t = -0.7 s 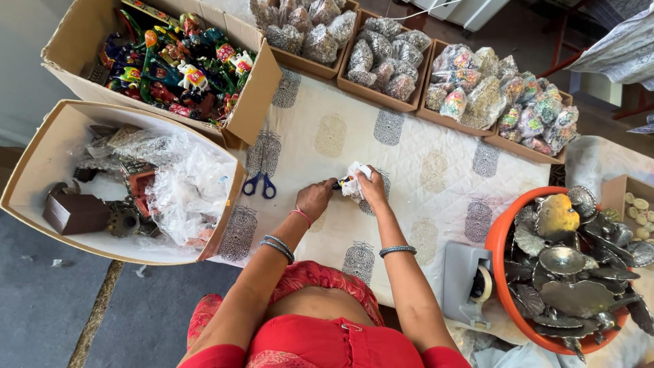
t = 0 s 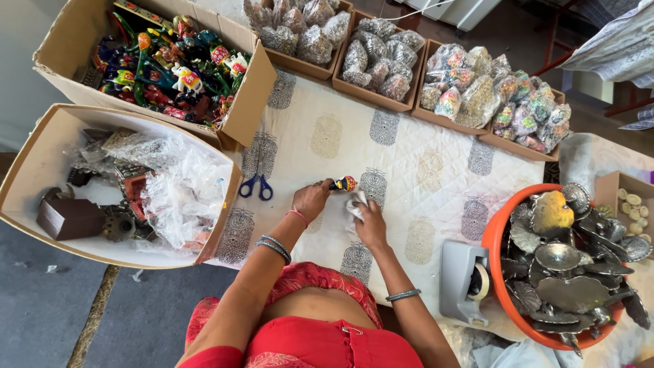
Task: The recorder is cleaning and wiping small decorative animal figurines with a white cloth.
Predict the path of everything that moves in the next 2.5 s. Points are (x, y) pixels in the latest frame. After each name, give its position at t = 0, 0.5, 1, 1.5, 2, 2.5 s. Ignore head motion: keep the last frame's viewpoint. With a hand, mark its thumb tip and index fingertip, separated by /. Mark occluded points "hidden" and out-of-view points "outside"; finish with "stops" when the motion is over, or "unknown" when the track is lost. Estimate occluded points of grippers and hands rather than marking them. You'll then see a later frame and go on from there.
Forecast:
small painted dark animal figurine: (343, 184) (335, 186) (342, 185) (336, 186) (332, 196) (325, 194)
white cloth: (356, 208) (350, 178) (354, 198) (350, 181) (352, 209) (338, 200)
right hand: (357, 218)/(358, 204) (349, 192)/(349, 173) (353, 205)/(354, 192) (348, 195)/(348, 172) (346, 223)/(351, 201) (340, 216)/(337, 189)

